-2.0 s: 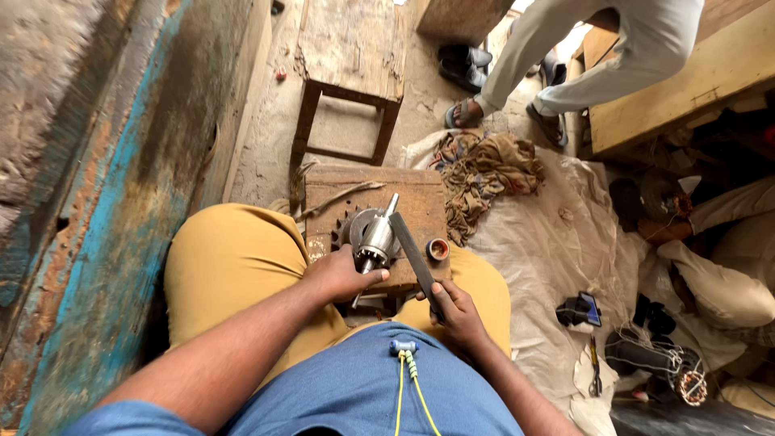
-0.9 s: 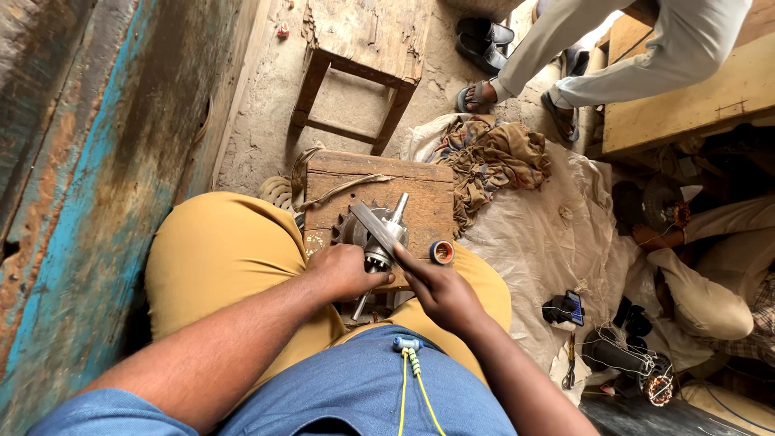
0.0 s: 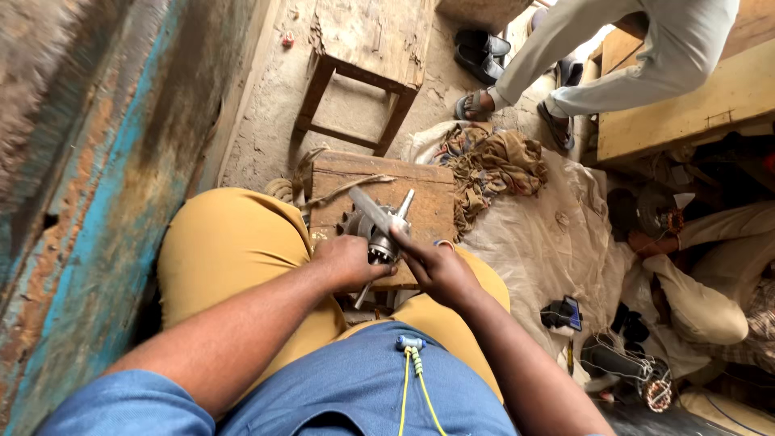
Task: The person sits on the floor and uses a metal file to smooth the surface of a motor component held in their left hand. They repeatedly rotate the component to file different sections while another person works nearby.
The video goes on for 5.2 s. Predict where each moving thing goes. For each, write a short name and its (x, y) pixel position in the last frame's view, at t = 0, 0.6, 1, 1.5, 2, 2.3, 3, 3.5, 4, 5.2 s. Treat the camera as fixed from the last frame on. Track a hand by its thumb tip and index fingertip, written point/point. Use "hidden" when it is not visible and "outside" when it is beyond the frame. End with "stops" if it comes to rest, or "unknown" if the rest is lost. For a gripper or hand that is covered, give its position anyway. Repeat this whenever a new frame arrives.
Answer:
flat metal file: (381, 220) (376, 228) (382, 230) (380, 216) (389, 205) (396, 235) (392, 208) (419, 255) (398, 240) (389, 234)
right hand: (407, 262)/(393, 232) (402, 268)/(389, 236) (403, 266)/(390, 235) (403, 256)/(393, 227) (408, 247)/(403, 220) (411, 272)/(406, 243) (404, 247)/(403, 217) (430, 295)/(424, 270) (423, 282)/(418, 244) (416, 273)/(408, 238)

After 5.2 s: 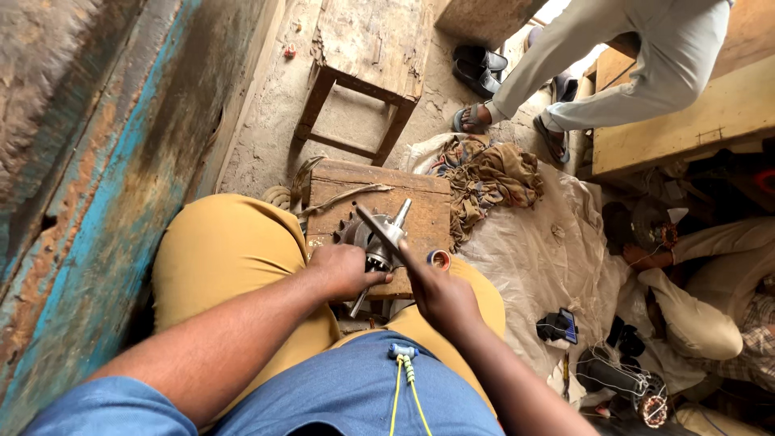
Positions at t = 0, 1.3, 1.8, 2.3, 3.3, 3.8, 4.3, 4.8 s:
flat metal file: (386, 240) (388, 222) (386, 239) (396, 233) (392, 225) stops
right hand: (413, 278)/(404, 243) (412, 259)/(403, 225) (413, 279)/(403, 242) (411, 269)/(412, 235) (410, 259)/(408, 229) (408, 261)/(406, 232) stops

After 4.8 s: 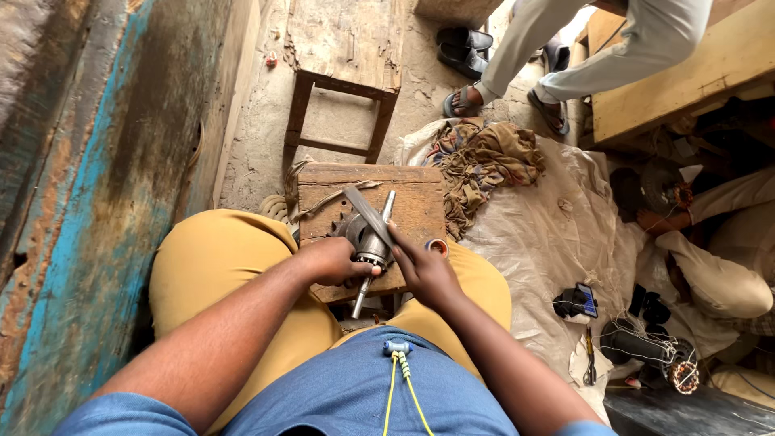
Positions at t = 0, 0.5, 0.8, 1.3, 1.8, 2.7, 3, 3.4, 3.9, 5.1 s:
flat metal file: (375, 223) (372, 209) (376, 246) (376, 247) (381, 250) (370, 251) (371, 246) (367, 212) (361, 210) (371, 243)
left hand: (378, 275)/(347, 276) (377, 271)/(347, 279) (379, 272)/(348, 279) (378, 274)/(341, 282) (377, 283)/(344, 279) (376, 276)/(360, 290) stops
right hand: (397, 253)/(393, 228) (389, 240)/(386, 210) (397, 272)/(388, 240) (396, 275)/(388, 242) (396, 276)/(392, 242) (394, 284)/(388, 252) (394, 279)/(385, 252) (383, 243)/(378, 216) (383, 242)/(374, 218) (396, 276)/(384, 250)

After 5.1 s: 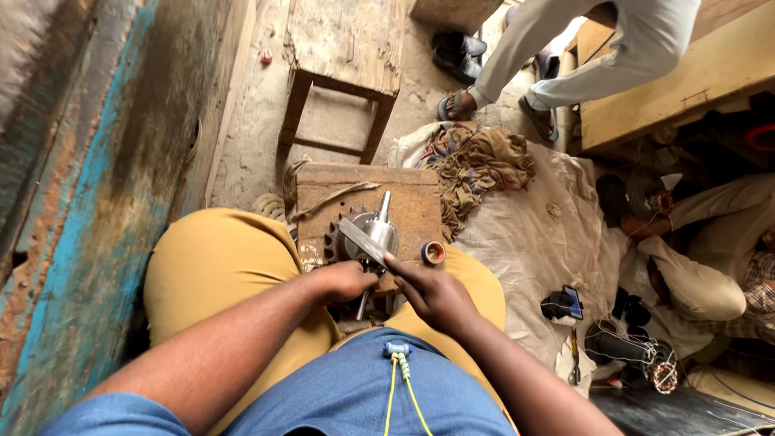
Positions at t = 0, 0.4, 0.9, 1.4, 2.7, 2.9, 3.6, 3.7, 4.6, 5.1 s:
flat metal file: (373, 249) (372, 239) (363, 241) (368, 252) (364, 235) (364, 217) (364, 225) (369, 242) (375, 220) (363, 213)
left hand: (374, 282)/(364, 296) (373, 281)/(362, 294) (374, 279)/(361, 289) (377, 277)/(362, 287) (374, 277)/(357, 288) (376, 279)/(360, 290) (374, 275)/(366, 288) (374, 271)/(376, 284) (388, 283)/(379, 292) (384, 289)/(375, 293)
right hand: (398, 283)/(386, 256) (393, 269)/(381, 242) (387, 272)/(375, 247) (393, 282)/(380, 257) (389, 267)/(376, 241) (385, 251)/(375, 227) (385, 257)/(375, 232) (392, 278)/(379, 249) (396, 250)/(387, 228) (391, 251)/(380, 226)

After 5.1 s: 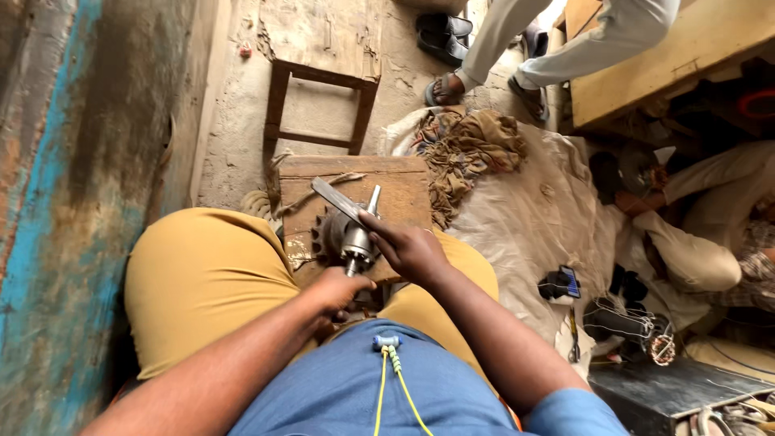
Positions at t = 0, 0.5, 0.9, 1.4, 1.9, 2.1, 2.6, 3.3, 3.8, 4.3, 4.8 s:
flat metal file: (349, 208) (361, 212) (355, 207) (360, 212) (362, 218) (374, 244) (375, 231) (383, 239) (384, 237) (369, 250) (363, 242)
steel motor rotor with shaft: (361, 237) (362, 238) (357, 241) (358, 240) (359, 240) (361, 235) (369, 234) (388, 221) (382, 222) (366, 238) (360, 240)
left hand: (374, 284)/(366, 289) (372, 282)/(362, 286) (372, 287)/(358, 279) (370, 290)/(359, 290) (375, 285)/(363, 288) (376, 283)/(360, 277) (380, 284)/(366, 286) (396, 270)/(377, 271) (395, 269)/(377, 274) (377, 283)/(359, 292) (377, 280)/(364, 282)
right hand: (379, 246)/(366, 222) (381, 245)/(371, 218) (374, 241)/(366, 214) (379, 248)/(373, 224) (382, 256)/(376, 231) (396, 283)/(389, 254) (394, 271)/(388, 243) (401, 271)/(394, 241) (405, 268)/(400, 242) (386, 282)/(377, 254) (383, 279)/(374, 248)

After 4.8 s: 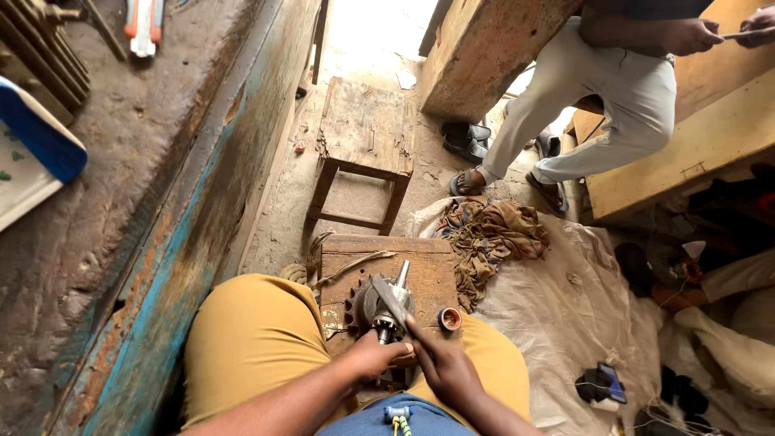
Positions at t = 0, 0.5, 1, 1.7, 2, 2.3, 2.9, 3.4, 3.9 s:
flat metal file: (397, 309) (395, 307) (390, 313) (386, 306) (390, 307) (383, 290) (390, 284) (386, 286) (393, 290)
right hand: (415, 344)/(407, 315) (415, 344)/(407, 315) (410, 345)/(399, 317) (405, 340)/(397, 312) (411, 342)/(403, 316) (402, 325)/(397, 299) (405, 317)/(401, 290) (403, 320)/(399, 294) (412, 328)/(405, 300)

